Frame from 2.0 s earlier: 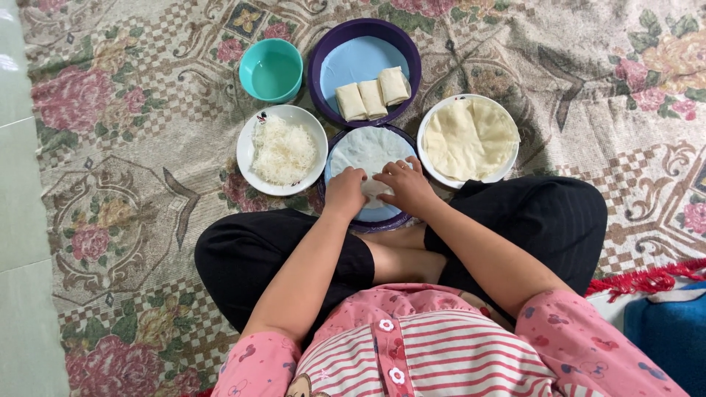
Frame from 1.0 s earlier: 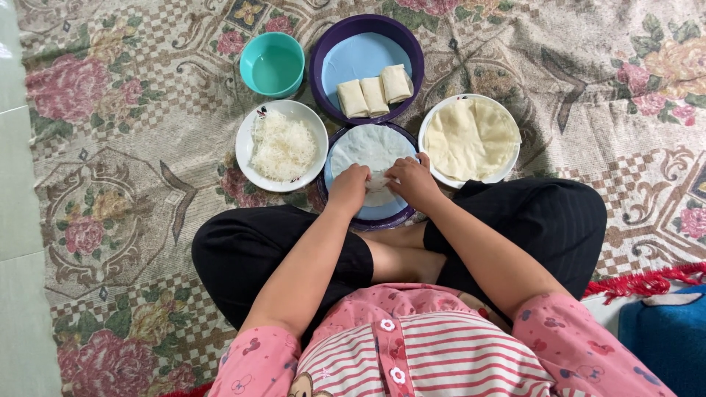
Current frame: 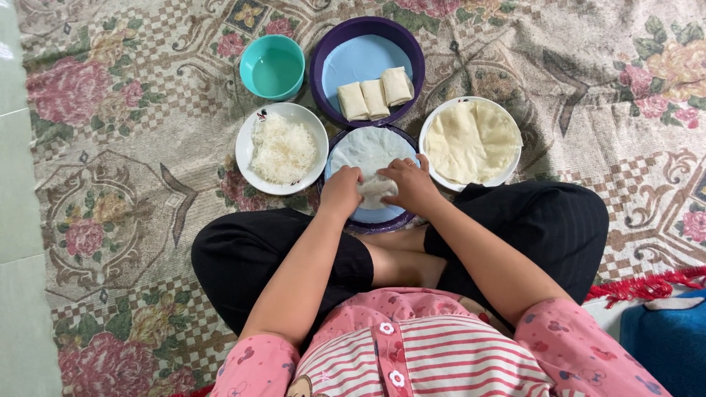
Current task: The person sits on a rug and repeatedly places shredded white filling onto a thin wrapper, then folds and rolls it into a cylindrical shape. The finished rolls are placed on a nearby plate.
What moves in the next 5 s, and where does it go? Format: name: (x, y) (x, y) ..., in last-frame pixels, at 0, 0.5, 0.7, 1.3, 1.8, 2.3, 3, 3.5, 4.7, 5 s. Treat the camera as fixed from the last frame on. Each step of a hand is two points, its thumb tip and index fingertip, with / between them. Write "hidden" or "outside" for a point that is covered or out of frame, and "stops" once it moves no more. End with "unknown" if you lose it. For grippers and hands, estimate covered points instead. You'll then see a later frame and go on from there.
left hand: (359, 197)/(360, 184) (365, 194)/(373, 175) (366, 194)/(373, 176) (363, 188)/(374, 179) (363, 182)/(371, 183) (345, 175)/(342, 156) (297, 160)/(298, 165) (294, 148)/(294, 149) (298, 144)/(290, 140) (305, 134)/(300, 137)
right hand: (384, 200)/(380, 174) (392, 191)/(390, 171) (392, 195)/(390, 177) (388, 194)/(381, 182) (386, 192)/(384, 184) (370, 172)/(370, 168) (315, 158)/(309, 150) (301, 146)/(303, 144) (289, 138)/(289, 137) (297, 135)/(296, 131)

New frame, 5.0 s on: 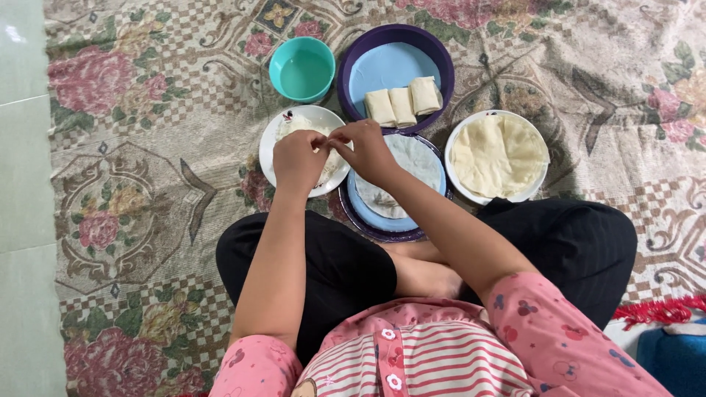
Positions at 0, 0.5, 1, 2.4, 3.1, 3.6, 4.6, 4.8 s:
pinch of shredded white filling: (327, 143) (404, 178) (410, 197) (395, 207) stops
left hand: (334, 143)/(328, 145) (407, 182)/(403, 176) (409, 202)/(405, 192) (385, 188)/(375, 184) (382, 188)/(377, 191) (400, 211)/(399, 205) (387, 203)/(392, 199) (379, 196)/(387, 193)
right hand: (328, 143)/(327, 139) (408, 177)/(408, 172) (419, 195)/(418, 192) (408, 214)/(406, 201) (408, 216)/(406, 202) (408, 213)/(409, 199) (417, 212)/(407, 204) (420, 207)/(413, 194)

